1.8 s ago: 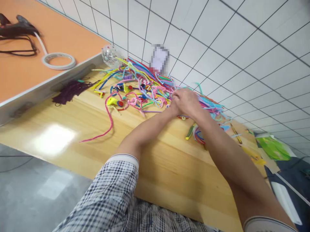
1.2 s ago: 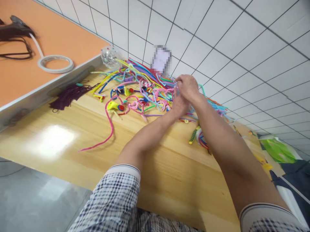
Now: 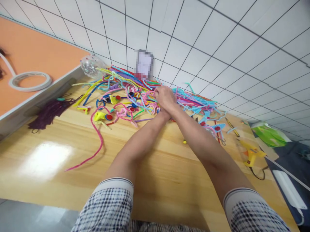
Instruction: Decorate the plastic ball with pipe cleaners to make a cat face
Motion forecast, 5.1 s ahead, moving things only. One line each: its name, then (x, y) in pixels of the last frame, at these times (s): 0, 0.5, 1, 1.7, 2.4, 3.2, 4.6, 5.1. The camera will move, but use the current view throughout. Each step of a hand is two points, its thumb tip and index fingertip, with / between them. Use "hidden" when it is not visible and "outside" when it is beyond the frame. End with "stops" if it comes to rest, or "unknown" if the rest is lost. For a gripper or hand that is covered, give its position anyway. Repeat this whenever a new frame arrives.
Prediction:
green pipe cleaner: (153, 83) (151, 83) (153, 84) (209, 82) (209, 158) (217, 167) (213, 162) (224, 167)

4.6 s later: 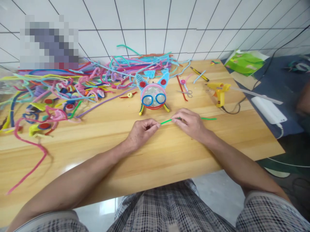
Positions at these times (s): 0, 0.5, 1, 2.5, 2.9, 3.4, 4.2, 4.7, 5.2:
green pipe cleaner: (170, 121) (180, 121) (181, 121) (174, 122) stops
yellow hot glue gun: (219, 91) (219, 91) (219, 91) (211, 82) (182, 108) (178, 113) stops
left hand: (161, 126)/(156, 132) (164, 125)/(158, 127) (148, 108)/(135, 99) (163, 107)/(150, 86) (164, 109)/(154, 85) stops
right hand: (172, 119)/(170, 122) (173, 119)/(171, 121) (171, 121)/(170, 122) (196, 94)/(197, 87) (181, 114)/(177, 110) (181, 117)/(176, 112) stops

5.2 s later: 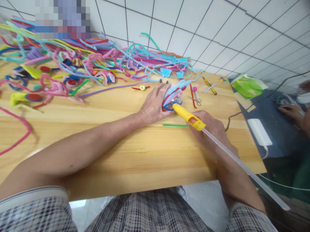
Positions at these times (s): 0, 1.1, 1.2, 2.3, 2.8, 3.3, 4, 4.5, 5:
yellow hot glue gun: (189, 118) (189, 117) (190, 117) (189, 118) (190, 117) (190, 117) (215, 107) (240, 104) (229, 107)
right hand: (190, 122)/(186, 117) (190, 122)/(187, 117) (190, 121)/(187, 117) (190, 121)/(188, 117) (189, 122)/(187, 117) (190, 121)/(188, 117) (200, 111)/(202, 113) (224, 105)/(227, 108) (225, 120)/(234, 123)

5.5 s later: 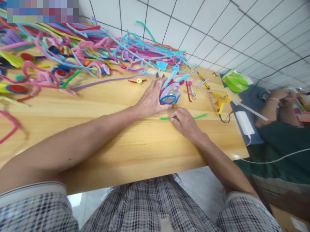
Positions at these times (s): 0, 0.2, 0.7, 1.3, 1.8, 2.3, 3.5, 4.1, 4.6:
green pipe cleaner: (176, 119) (191, 109) (185, 89) (182, 88) (181, 88) (181, 87) (184, 86) (171, 93) (173, 91)
left hand: (172, 107)/(169, 80) (172, 107)/(170, 80) (173, 107)/(170, 82) (173, 107)/(171, 82) (172, 109)/(171, 81) (170, 100)/(171, 82) (166, 100)/(170, 82) stops
right hand: (171, 118)/(171, 121) (181, 109)/(180, 111) (172, 90)/(175, 93) (169, 90)/(173, 91) (170, 91)/(172, 91) (168, 91)/(170, 88) (172, 88)/(173, 89) (173, 89)/(173, 90) (173, 95)/(169, 89)

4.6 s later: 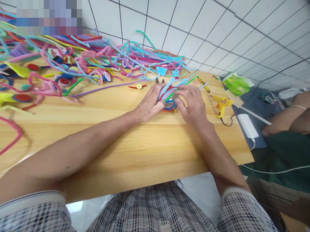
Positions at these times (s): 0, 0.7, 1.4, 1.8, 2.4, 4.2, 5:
green pipe cleaner: (172, 95) (169, 96) (169, 96) (170, 95) (169, 98) (164, 94) (160, 100)
plastic ball with pipe cleaner cat face: (169, 97) (168, 98) (168, 97) (168, 97) (167, 100) (165, 97) (163, 101)
left hand: (165, 103)/(169, 86) (165, 102)/(169, 86) (164, 103)/(169, 86) (166, 101)/(168, 86) (166, 98)/(165, 89) (172, 108)/(164, 89) (168, 83)/(161, 89)
right hand: (173, 99)/(169, 94) (171, 105)/(168, 93) (170, 104)/(168, 92) (170, 104)/(168, 93) (168, 108)/(167, 96) (179, 100)/(171, 93) (166, 107)/(166, 95)

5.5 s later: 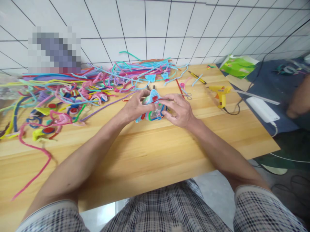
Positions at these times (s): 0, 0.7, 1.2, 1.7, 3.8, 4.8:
green pipe cleaner: (150, 115) (159, 106) (157, 106) (152, 115) (173, 104) (174, 111)
left hand: (157, 106)/(153, 98) (157, 106)/(152, 99) (157, 107)/(155, 100) (158, 106)/(154, 100) (162, 111)/(157, 98) (161, 114)/(159, 99)
right hand: (161, 112)/(156, 103) (168, 103)/(161, 105) (167, 106)/(160, 104) (158, 115)/(159, 104) (166, 106)/(167, 107) (169, 108)/(167, 108)

